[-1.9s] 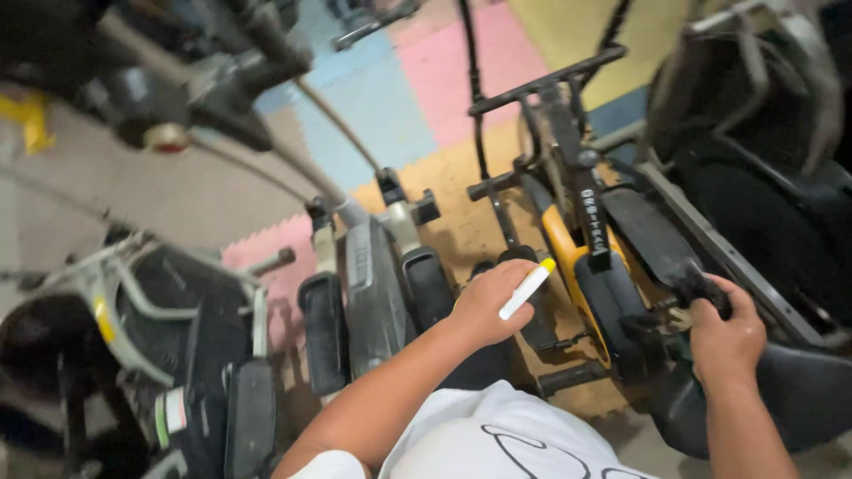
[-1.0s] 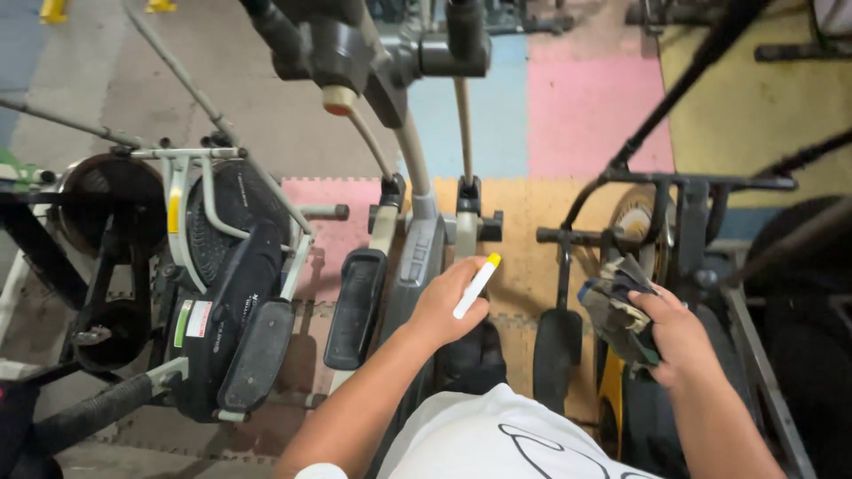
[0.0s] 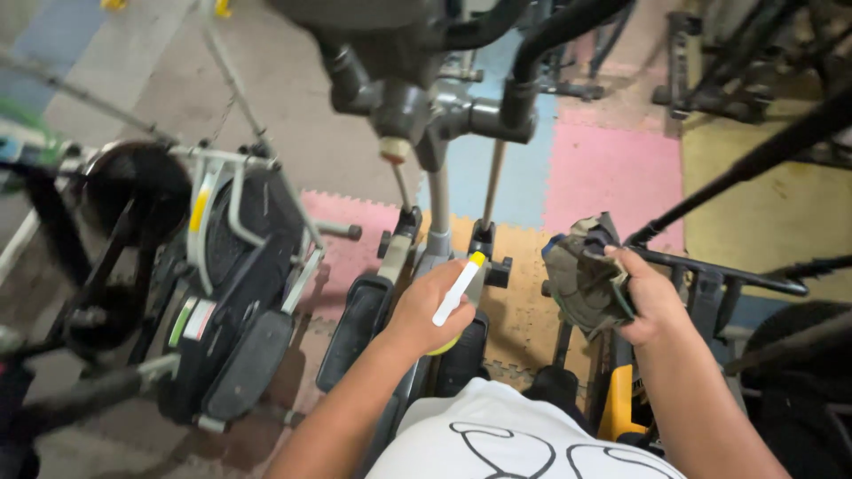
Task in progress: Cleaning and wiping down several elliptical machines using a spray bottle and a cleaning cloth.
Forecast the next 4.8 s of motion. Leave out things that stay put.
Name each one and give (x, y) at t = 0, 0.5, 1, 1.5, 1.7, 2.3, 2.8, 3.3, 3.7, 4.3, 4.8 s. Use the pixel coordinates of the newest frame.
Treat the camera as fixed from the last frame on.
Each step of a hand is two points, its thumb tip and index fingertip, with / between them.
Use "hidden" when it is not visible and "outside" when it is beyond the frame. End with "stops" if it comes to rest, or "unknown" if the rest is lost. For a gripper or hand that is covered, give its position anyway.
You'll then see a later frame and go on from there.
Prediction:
yellow spray bottle with white trigger head: (450, 307) (415, 322) (434, 279) (588, 232) (714, 218) outside outside outside outside outside (808, 99)
dark camouflage cleaning cloth: (586, 275) (573, 254) (591, 218) (801, 237) outside outside outside outside hidden outside outside
left hand: (467, 307)/(467, 264) (431, 317)/(431, 276) (450, 272)/(449, 233) (614, 241)/(645, 179) (747, 217)/(825, 139) outside unknown
right hand: (611, 248)/(590, 253) (592, 217)/(564, 216) (619, 187)/(590, 184) outside/(847, 185) outside outside outside unknown

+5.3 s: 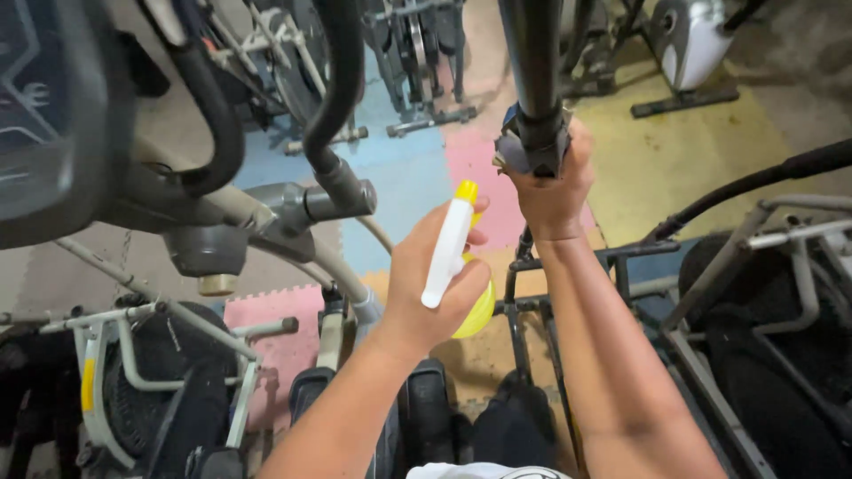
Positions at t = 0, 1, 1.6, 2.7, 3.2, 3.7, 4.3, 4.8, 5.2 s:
yellow spray bottle with white trigger head: (459, 273) (503, 320) (505, 321) (495, 312) (518, 304) (525, 309) (525, 313) (556, 309) (558, 323)
dark camouflage cleaning cloth: (532, 146) (583, 298) (607, 192) (523, 233) (576, 250) (563, 258) (615, 243) (598, 315) (661, 322)
left hand: (474, 263)/(481, 207) (524, 298)/(516, 286) (530, 307)/(516, 282) (507, 301)/(501, 281) (531, 299)/(526, 280) (536, 304)/(531, 284) (536, 307)/(531, 286) (567, 307)/(566, 286) (574, 317)/(565, 303)
right hand: (501, 150)/(547, 119) (568, 304)/(575, 294) (592, 213)/(612, 171) (509, 243)/(532, 227) (564, 270)/(575, 244) (537, 270)/(537, 258) (610, 254)/(611, 238) (589, 348)/(587, 313) (651, 324)/(660, 318)

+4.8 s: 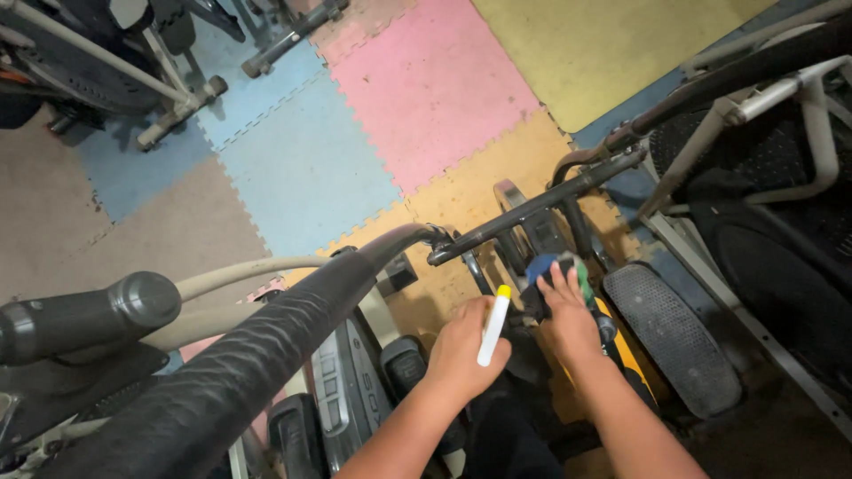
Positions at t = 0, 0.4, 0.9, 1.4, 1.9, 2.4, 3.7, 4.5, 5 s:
yellow spray bottle with white trigger head: (485, 346) (496, 351) (487, 307) (485, 219) (476, 222) (477, 220) (541, 232) (596, 200) (537, 218)
dark camouflage cleaning cloth: (554, 278) (633, 274) (538, 220) (539, 189) (588, 175) (578, 231) (675, 236) outside (650, 127)
left hand: (499, 339)/(492, 301) (515, 335)/(500, 314) (502, 301)/(491, 268) (504, 207)/(479, 173) (484, 214)/(475, 177) (484, 216)/(479, 177) (558, 240)/(564, 183) (619, 201)/(635, 149) (570, 224)/(578, 170)
right hand: (553, 323)/(540, 281) (621, 283)/(632, 266) (513, 244)/(541, 200) (526, 205)/(545, 166) (572, 178)/(609, 158) (579, 241)/(598, 228) (666, 261)/(683, 225) outside (631, 122)/(696, 125)

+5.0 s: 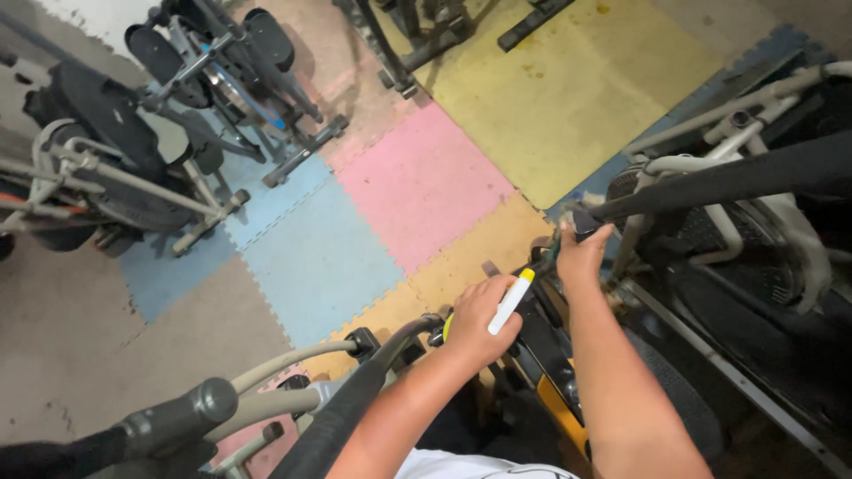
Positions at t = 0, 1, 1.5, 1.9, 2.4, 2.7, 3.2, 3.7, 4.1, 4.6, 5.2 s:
yellow spray bottle with white trigger head: (490, 313) (437, 456) outside outside outside outside outside outside outside outside outside
dark camouflage cleaning cloth: (580, 224) (488, 342) (406, 410) outside outside outside outside outside outside outside outside
left hand: (512, 315)/(512, 278) (460, 452)/(454, 396) outside/(384, 460) outside outside outside outside outside outside outside outside
right hand: (566, 221)/(613, 219) (501, 359)/(492, 329) (412, 426)/(402, 400) outside outside outside outside outside outside outside outside

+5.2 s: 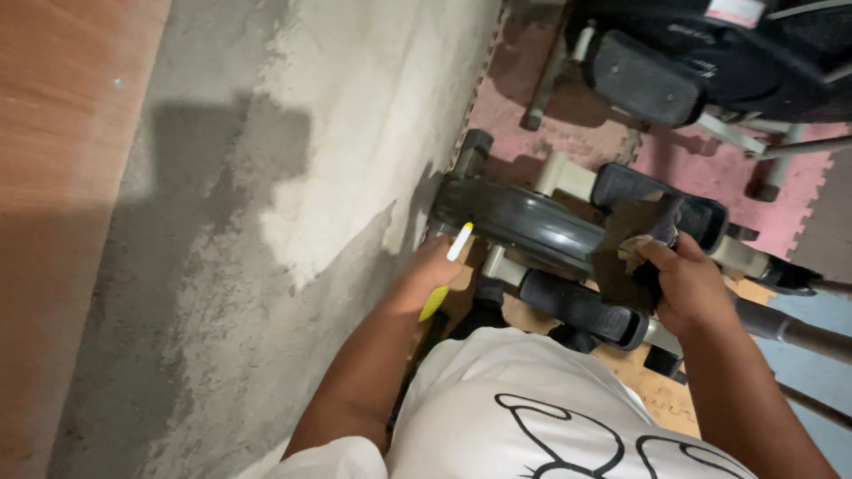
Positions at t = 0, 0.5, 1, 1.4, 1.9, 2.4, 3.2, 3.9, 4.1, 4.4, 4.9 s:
yellow spray bottle with white trigger head: (443, 273) (433, 263) (430, 283) (440, 294) (473, 290) (462, 249) (454, 244) (440, 228) (435, 235) (432, 236) (466, 217)
dark camouflage cleaning cloth: (636, 249) (600, 249) (620, 251) (643, 247) (670, 243) (625, 260) (555, 219) (515, 208) (483, 196) (470, 189) (570, 223)
left hand: (454, 260)/(450, 244) (444, 259)/(443, 229) (441, 278)/(436, 251) (453, 289)/(439, 255) (512, 292)/(500, 276) (476, 247)/(472, 217) (466, 242)/(456, 212) (451, 227)/(444, 201) (445, 234)/(439, 208) (442, 236)/(433, 212) (476, 226)/(471, 197)
right hand: (645, 241)/(643, 230) (605, 244)/(604, 234) (626, 244)/(625, 235) (657, 236)/(651, 224) (684, 230)/(678, 222) (637, 250)/(636, 245) (553, 244)/(550, 214) (517, 235)/(513, 207) (479, 218)/(474, 192) (455, 215)/(453, 192) (574, 228)/(585, 211)

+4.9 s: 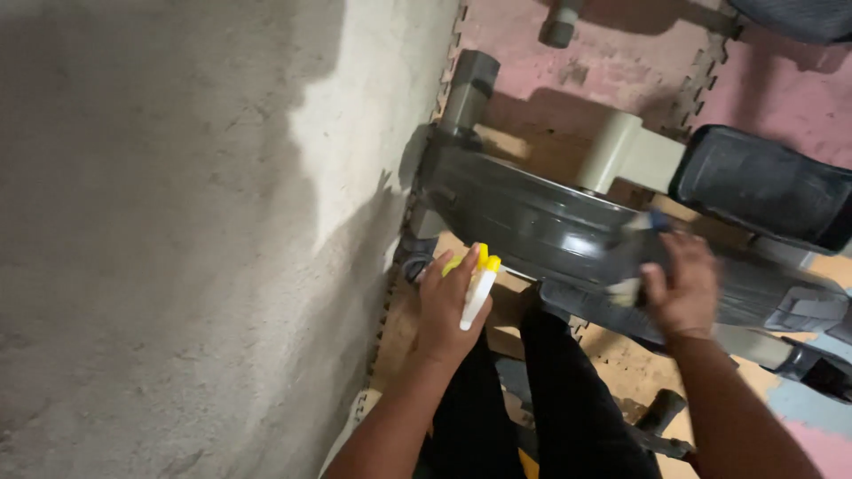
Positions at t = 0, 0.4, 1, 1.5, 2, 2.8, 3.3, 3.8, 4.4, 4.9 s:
yellow spray bottle with white trigger head: (467, 283) (484, 278) (504, 275) (472, 251) (459, 253) (423, 267) (467, 256) (551, 155) (584, 156) (573, 151)
dark camouflage cleaning cloth: (639, 255) (626, 226) (685, 253) (545, 202) (458, 185) (468, 178) (557, 204) (693, 250) (710, 256) (624, 191)
left hand: (485, 295)/(475, 248) (496, 277)/(487, 240) (515, 274)/(508, 234) (495, 249)/(457, 224) (497, 252)/(455, 221) (439, 264)/(409, 244) (488, 257)/(465, 224) (584, 170)/(559, 126) (605, 175)/(595, 129) (598, 160)/(568, 124)
right hand: (647, 266)/(666, 234) (618, 202)/(633, 208) (682, 249)/(690, 233) (535, 222)/(538, 191) (439, 202)/(432, 190) (452, 237)/(447, 216) (539, 249)/(545, 211) (706, 236)/(711, 234) (708, 261)/(712, 246) (614, 198)/(625, 181)

